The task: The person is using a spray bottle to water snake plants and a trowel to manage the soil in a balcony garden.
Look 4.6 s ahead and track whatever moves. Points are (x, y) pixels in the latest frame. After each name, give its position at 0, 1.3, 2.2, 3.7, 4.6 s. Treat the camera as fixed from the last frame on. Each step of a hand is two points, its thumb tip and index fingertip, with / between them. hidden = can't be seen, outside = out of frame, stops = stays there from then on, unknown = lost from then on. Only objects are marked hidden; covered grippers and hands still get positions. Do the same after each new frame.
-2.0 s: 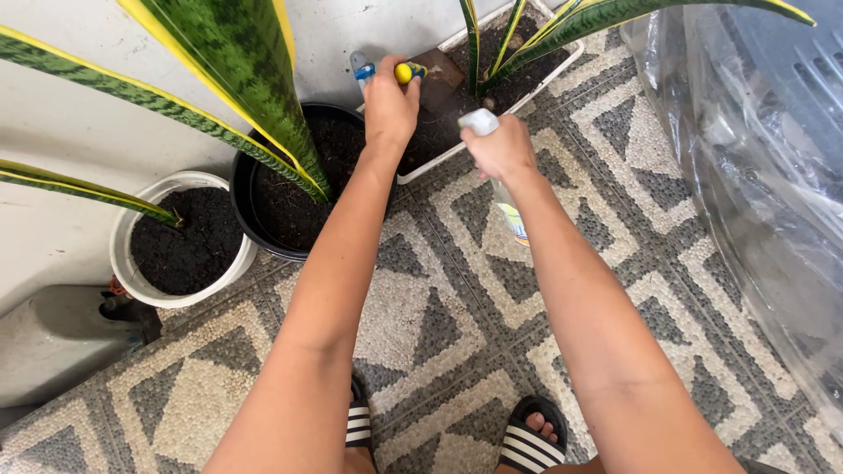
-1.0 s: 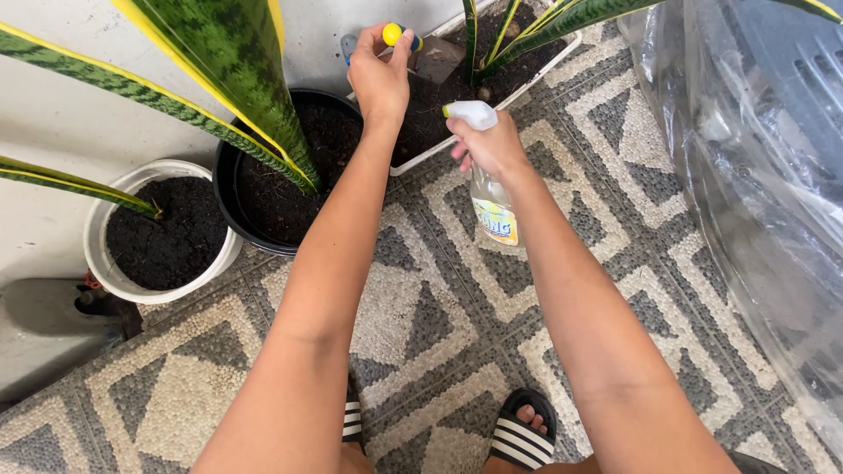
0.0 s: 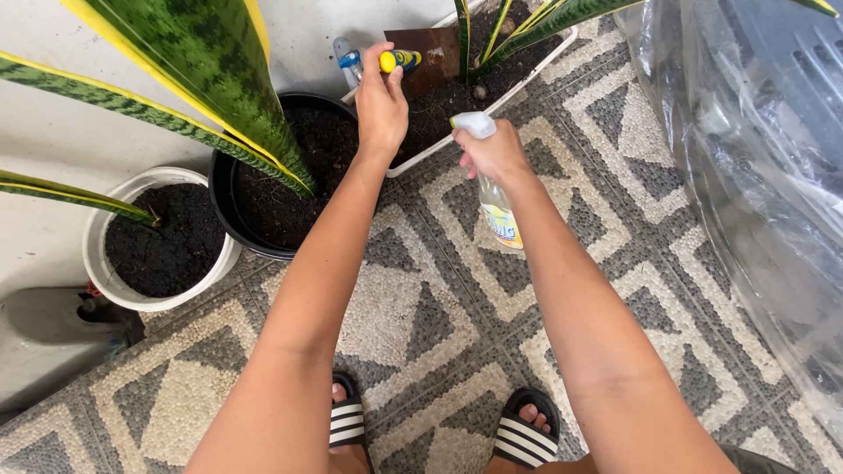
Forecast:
clear spray bottle with white trigger head: (494, 196) (541, 179) (513, 185) (500, 192) (514, 171)
rusty trowel with yellow and blue handle: (419, 58) (422, 74) (424, 117) (416, 113) (417, 110)
left hand: (396, 66)/(386, 42) (416, 83)/(403, 60) (423, 168)/(427, 148) (405, 186)/(401, 161) (410, 180)/(409, 161)
right hand: (456, 133)/(459, 133) (534, 104)/(532, 113) (479, 127)/(485, 138) (465, 126)/(471, 137) (498, 99)/(506, 97)

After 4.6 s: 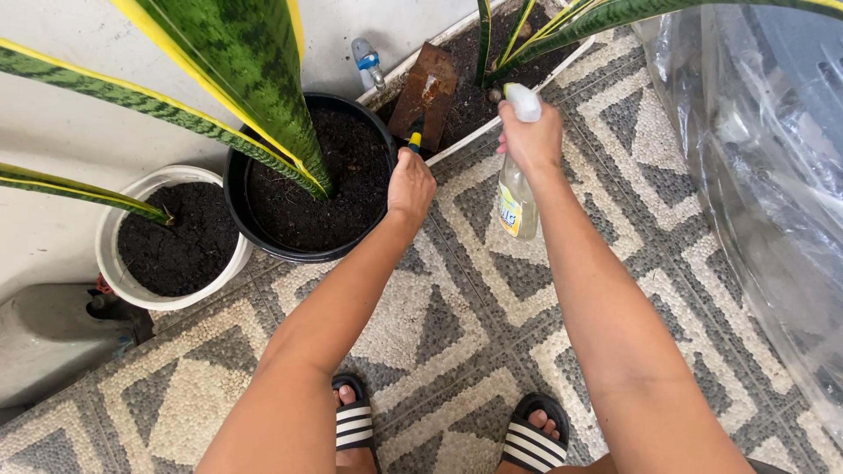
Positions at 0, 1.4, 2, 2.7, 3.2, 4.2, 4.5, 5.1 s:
clear spray bottle with white trigger head: (518, 178) (423, 195) (428, 184) (419, 213) (415, 212) (412, 190) (439, 180) (450, 178)
left hand: (412, 184)/(411, 165) (446, 138)/(436, 145) (450, 129)/(424, 102) (448, 160)/(431, 142) (442, 159)/(426, 138) (438, 126)/(414, 103) (473, 130)/(455, 108) (487, 130)/(460, 91)
right hand: (503, 104)/(511, 102) (513, 182)/(533, 159) (482, 185)/(499, 160) (486, 182)/(502, 156) (489, 182)/(505, 156) stops

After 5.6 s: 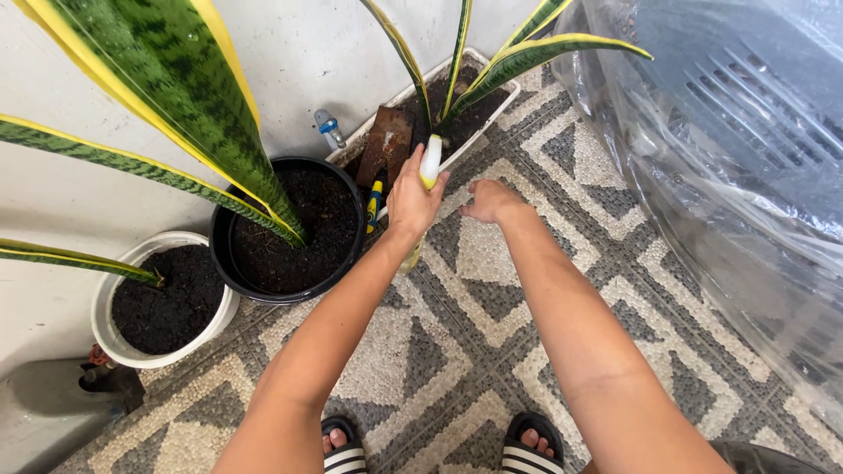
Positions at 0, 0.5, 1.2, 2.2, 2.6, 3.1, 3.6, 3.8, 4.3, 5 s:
clear spray bottle with white trigger head: (416, 217) (417, 219) (414, 224) (411, 225) (409, 224) (415, 214) (415, 217) (416, 218) (433, 176) (520, 31)
left hand: (446, 172)/(418, 142) (447, 177)/(421, 148) (437, 184)/(419, 158) (434, 185)/(420, 163) (433, 181)/(413, 154) (441, 176)/(417, 145) (444, 178)/(425, 149) (442, 181)/(425, 157) (464, 108)/(445, 107) (556, 10)/(521, 12)
right hand: (459, 214)/(471, 190) (458, 216)/(471, 191) (456, 217)/(467, 192) (454, 220)/(465, 194) (455, 220)/(467, 195) (452, 219)/(463, 195) (449, 221)/(460, 196) (444, 208)/(457, 191) (485, 115)/(494, 119) outside

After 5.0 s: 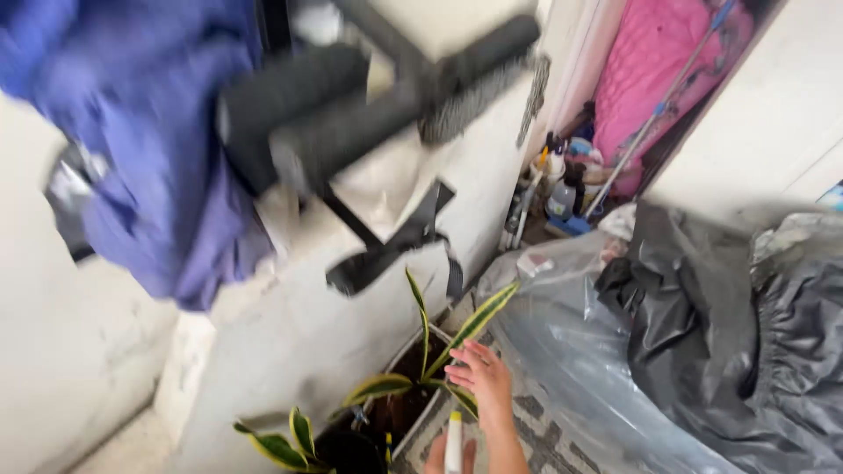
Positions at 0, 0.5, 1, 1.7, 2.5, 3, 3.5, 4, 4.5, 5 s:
clear spray bottle with white trigger head: (453, 449) (432, 361) (411, 357) (430, 364) (431, 426) (433, 412) (431, 421) (421, 426) stops
pointed trowel with wooden handle: hidden (396, 149) (423, 182) (491, 255) (492, 353) (466, 335) (473, 336) (473, 333) (465, 348) (470, 353)
left hand: (470, 437)/(455, 428) (452, 338)/(437, 326) (428, 328)/(416, 318) (437, 335)/(425, 325) (432, 402)/(419, 391) (445, 394)/(435, 390) (446, 396)/(436, 390) (436, 397)/(427, 392) stops
right hand: (469, 352)/(465, 343) (422, 223)/(430, 210) (405, 177)/(421, 174) (543, 266)/(533, 269) (490, 360)/(487, 358) (463, 346)/(462, 339) (467, 351)/(485, 334) (467, 345)/(481, 331) (451, 366)/(475, 336) (457, 369)/(479, 338)

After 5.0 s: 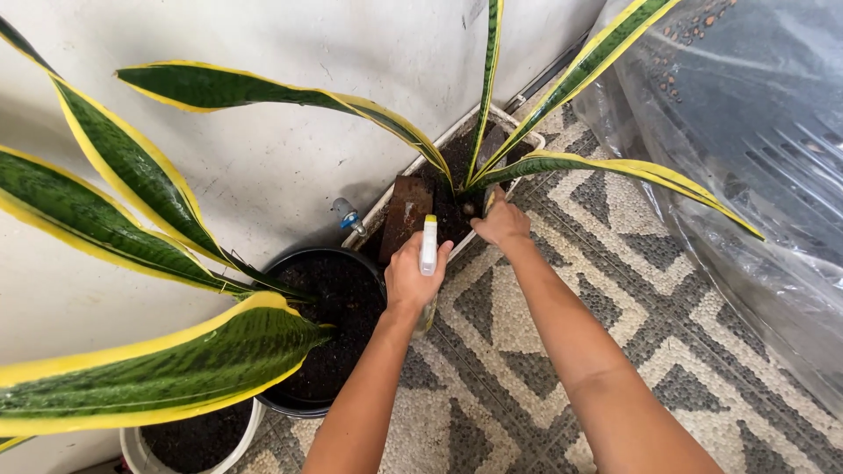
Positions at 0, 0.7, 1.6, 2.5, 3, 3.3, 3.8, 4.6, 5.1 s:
clear spray bottle with white trigger head: (425, 282) (429, 277) (427, 280) (426, 282) (428, 278) (431, 285) (528, 300) (580, 257) (577, 251)
left hand: (449, 242)/(432, 246) (452, 241)/(436, 240) (450, 243)/(433, 242) (452, 246)/(434, 244) (457, 245)/(441, 242) (464, 249)/(443, 245) (553, 312)/(512, 249) (487, 299)/(459, 269) (483, 284)/(468, 261)
right hand: (472, 224)/(503, 183) (479, 203)/(501, 192) (463, 217)/(512, 194) (478, 222)/(504, 188) (473, 217)/(504, 184) (467, 266)/(476, 235) (514, 255)/(515, 234) (558, 193)/(557, 198) (560, 181)/(560, 190)

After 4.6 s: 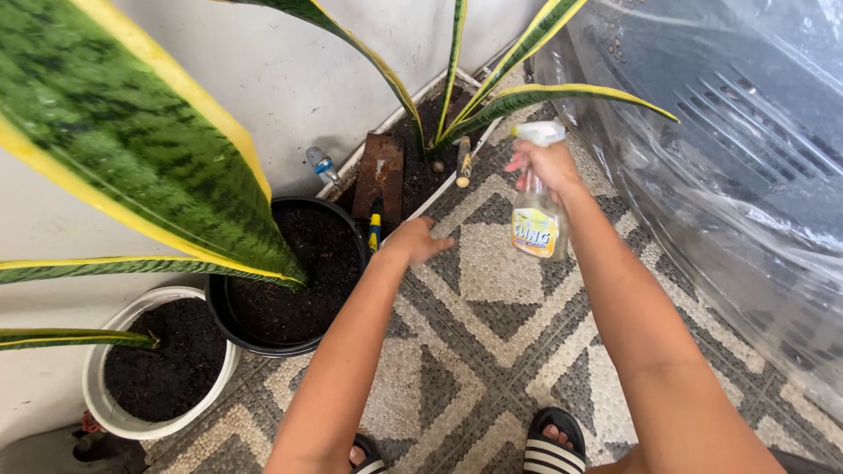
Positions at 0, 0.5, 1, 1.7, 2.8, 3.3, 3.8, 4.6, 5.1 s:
clear spray bottle with white trigger head: (536, 204) (534, 199) (570, 215) (522, 232) (467, 250) (485, 246) (498, 216) (515, 231) (525, 228)
left hand: (454, 243)/(429, 221) (451, 228)/(438, 210) (470, 234)/(463, 218) (421, 245)/(402, 239) (373, 284)/(360, 267) (398, 266)/(394, 258) (402, 253)/(401, 253) (405, 255)/(405, 250) (414, 251)/(415, 249)
right hand: (517, 145)/(517, 151) (520, 134)/(519, 144) (555, 140)/(552, 144) (466, 166)/(479, 179) (411, 210)/(416, 205) (430, 209)/(435, 201) (453, 153)/(457, 156) (457, 176)/(469, 170) (477, 186)/(490, 171)

